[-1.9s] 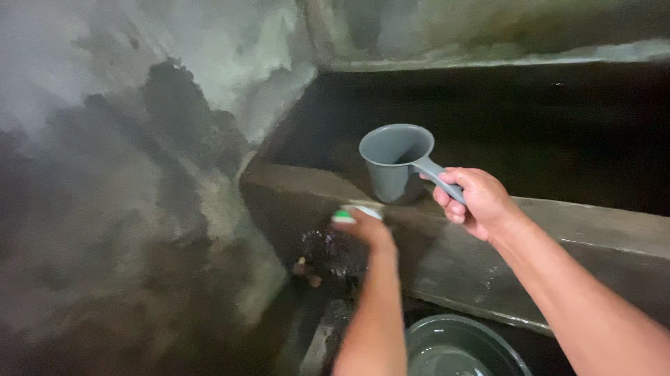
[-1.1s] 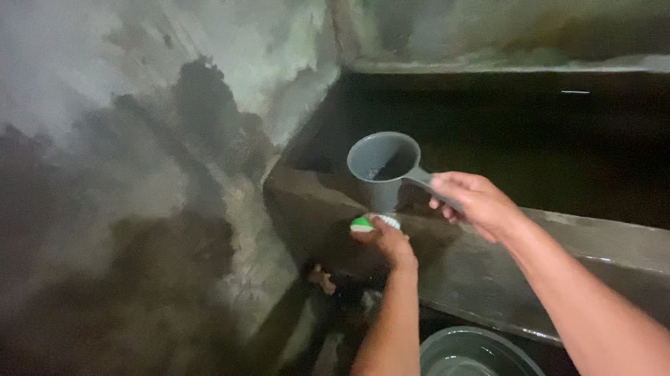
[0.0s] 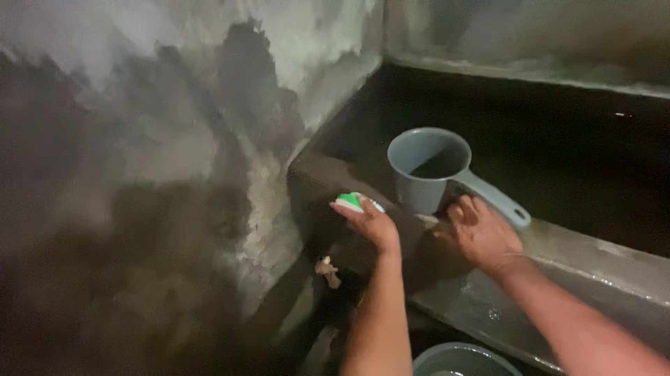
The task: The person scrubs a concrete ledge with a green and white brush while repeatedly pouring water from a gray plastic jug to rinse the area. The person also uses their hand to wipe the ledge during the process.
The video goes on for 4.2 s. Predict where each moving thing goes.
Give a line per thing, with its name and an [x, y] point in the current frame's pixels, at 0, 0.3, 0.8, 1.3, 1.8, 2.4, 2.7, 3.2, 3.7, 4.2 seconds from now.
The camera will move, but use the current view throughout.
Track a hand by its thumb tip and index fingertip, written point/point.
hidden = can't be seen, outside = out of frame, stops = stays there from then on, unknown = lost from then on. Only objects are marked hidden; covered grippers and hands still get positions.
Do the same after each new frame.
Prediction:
gray plastic jug: [428, 169] [428, 169] [428, 169] [428, 169] [428, 169] [428, 169] [428, 169] [428, 169] [429, 173] [413, 194]
green and white scrub brush: [358, 203] [388, 229] [368, 220] [364, 230] [356, 211] [354, 206] [334, 198] [370, 213] [371, 214] [368, 204]
left hand: [364, 203]/[335, 207] [390, 224]/[359, 227] [373, 219]/[347, 224] [363, 225]/[341, 235] [363, 206]/[334, 211] [357, 201]/[333, 204] [344, 193]/[320, 200] [376, 209]/[349, 210] [379, 210]/[358, 215] [376, 197]/[362, 210]
right hand: [439, 235]/[454, 214] [434, 232]/[459, 200] [431, 238]/[469, 207] [426, 238]/[461, 205] [425, 233]/[455, 206] [432, 232]/[466, 195] [429, 233]/[465, 196] [439, 246]/[460, 209] [524, 214]/[515, 209] [444, 212]/[451, 190]

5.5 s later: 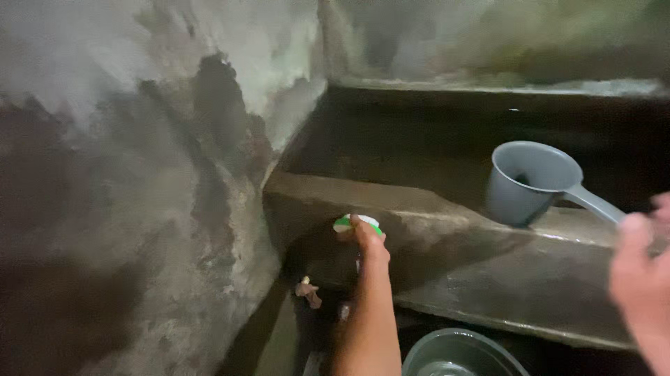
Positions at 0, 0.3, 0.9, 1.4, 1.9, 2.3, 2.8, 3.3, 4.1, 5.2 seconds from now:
green and white scrub brush: [357, 225] [351, 224] [312, 219] [286, 206] [333, 233] [314, 227] [325, 210] [324, 198] [301, 217] [311, 216]
left hand: [354, 220]/[344, 233] [353, 220]/[338, 229] [320, 215]/[298, 227] [292, 203]/[270, 215] [338, 228]/[317, 233] [321, 225]/[295, 232] [333, 208]/[312, 217] [331, 200]/[302, 206] [300, 212]/[294, 221] [317, 212]/[301, 222]
right hand: [616, 221]/[629, 221] [416, 235]/[386, 209] [408, 229]/[386, 195] [407, 231]/[386, 195] [409, 224]/[385, 192] [405, 219]/[385, 190] [383, 216]/[375, 187] [376, 220]/[368, 186] stops

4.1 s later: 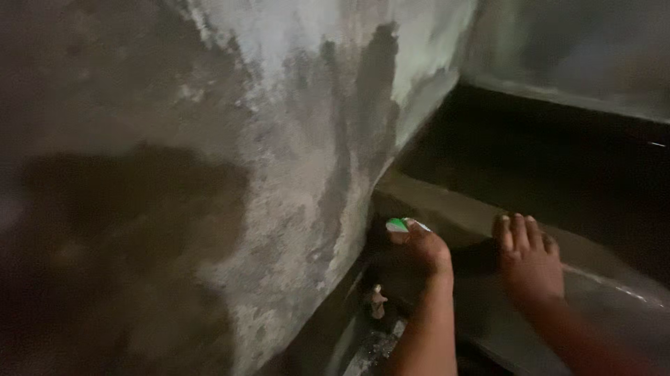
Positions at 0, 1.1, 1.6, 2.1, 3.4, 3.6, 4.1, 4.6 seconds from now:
green and white scrub brush: [405, 226] [419, 229] [416, 226] [418, 220] [405, 199] [403, 225] [401, 204] [384, 203]
left hand: [408, 222]/[393, 227] [428, 228]/[403, 231] [434, 224]/[417, 228] [435, 221]/[413, 222] [420, 211]/[387, 206] [414, 222]/[383, 223] [416, 205]/[379, 205] [404, 208]/[376, 211]
right hand: [510, 257]/[508, 217] [506, 256]/[506, 216] [493, 248]/[459, 204] [455, 235]/[439, 179] [480, 254]/[444, 208] [469, 255]/[441, 203] [480, 251]/[449, 202] [478, 256]/[445, 204]

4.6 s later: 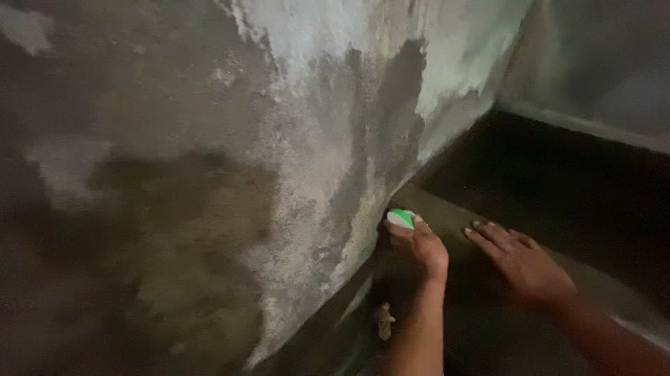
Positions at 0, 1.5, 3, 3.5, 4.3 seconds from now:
green and white scrub brush: [403, 219] [447, 272] [447, 224] [456, 240] [417, 209]
left hand: [423, 227]/[395, 226] [455, 263]/[430, 255] [464, 231]/[424, 209] [472, 246]/[433, 218] [436, 217]/[401, 196]
right hand: [494, 286]/[465, 228] [483, 280]/[462, 226] [484, 275]/[467, 229] [485, 279]/[466, 228] [490, 277]/[470, 229]

